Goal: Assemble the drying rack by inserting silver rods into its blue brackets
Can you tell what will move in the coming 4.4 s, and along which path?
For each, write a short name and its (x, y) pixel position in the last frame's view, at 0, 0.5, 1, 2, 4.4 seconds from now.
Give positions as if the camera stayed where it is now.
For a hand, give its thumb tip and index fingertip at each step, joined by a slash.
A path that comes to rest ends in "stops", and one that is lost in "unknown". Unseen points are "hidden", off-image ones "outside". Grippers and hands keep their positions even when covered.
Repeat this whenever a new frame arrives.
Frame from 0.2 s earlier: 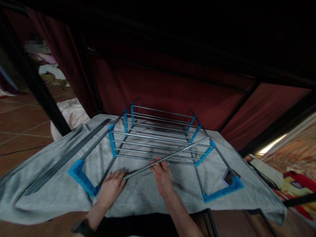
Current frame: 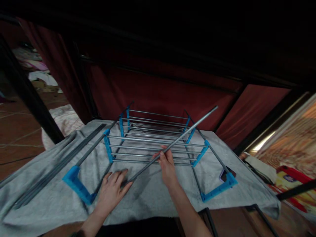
silver metal rod: (165, 151) (153, 155) (153, 177) (149, 175) (157, 188)
left hand: (130, 184)/(128, 172) (143, 185)/(151, 177) (146, 181)/(151, 176) (137, 179)/(140, 175) (131, 195)/(125, 196)
right hand: (162, 153)/(161, 148) (162, 161)/(156, 156) (162, 178)/(156, 175) (192, 173)/(193, 171) (203, 172)/(204, 177)

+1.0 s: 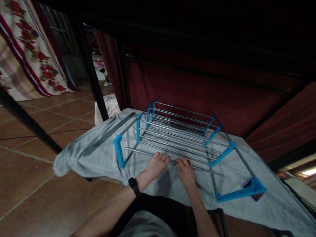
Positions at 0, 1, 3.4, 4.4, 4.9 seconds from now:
silver metal rod: (170, 161) (167, 159) (171, 173) (174, 173) (169, 167)
left hand: (164, 162)/(169, 160) (157, 160)/(159, 157) (151, 170)/(145, 170) (149, 173)/(144, 173) (148, 163)/(147, 165)
right hand: (178, 164)/(173, 161) (208, 169)/(210, 168) (221, 173)/(221, 178) (218, 174)/(216, 176) (209, 169)/(210, 170)

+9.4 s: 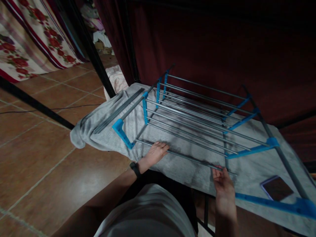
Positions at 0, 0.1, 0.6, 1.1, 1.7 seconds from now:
right hand: (224, 169)/(223, 169) (223, 169)/(223, 170) (222, 170)/(224, 169) (220, 172)/(224, 172) (223, 175)/(226, 173)

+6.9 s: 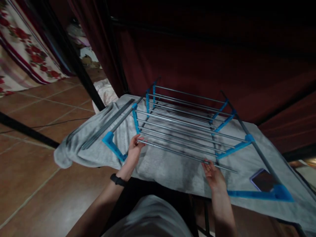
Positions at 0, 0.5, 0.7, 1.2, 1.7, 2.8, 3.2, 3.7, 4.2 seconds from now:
silver metal rod: (180, 154) (180, 153) (178, 152) (173, 140) (189, 129) (171, 152) (170, 155) (172, 156) (172, 158)
left hand: (144, 143)/(140, 136) (145, 139)/(144, 138) (148, 139)/(147, 139) (171, 139)/(169, 133) (189, 140)/(190, 124) (164, 155)/(173, 151) (164, 156)/(169, 153) (160, 155)/(161, 153) (158, 158)/(162, 156)
right hand: (210, 162)/(211, 163) (210, 161)/(211, 162) (210, 161)/(209, 161) (202, 156)/(202, 155) (185, 159)/(184, 156) (198, 161)/(199, 159) (199, 163)/(202, 162) (208, 164)/(209, 166) (209, 168)/(211, 168)

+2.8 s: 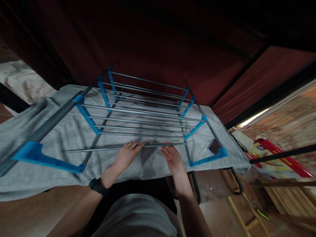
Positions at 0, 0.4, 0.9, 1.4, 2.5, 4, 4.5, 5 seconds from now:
silver metal rod: (141, 146) (141, 149) (144, 150) (144, 152) (146, 159) (149, 159) (156, 154) (154, 144)
left hand: (134, 151)/(144, 144) (135, 152)/(140, 148) (130, 153)/(131, 150) (128, 156)/(133, 153) (125, 166)/(132, 161) unknown
right hand: (167, 147)/(168, 145) (170, 148)/(172, 147) (177, 147)/(178, 149) (178, 150)/(180, 150) (184, 151)/(184, 151) (191, 146)/(189, 146) (199, 141)/(195, 145) (196, 137)/(194, 137)

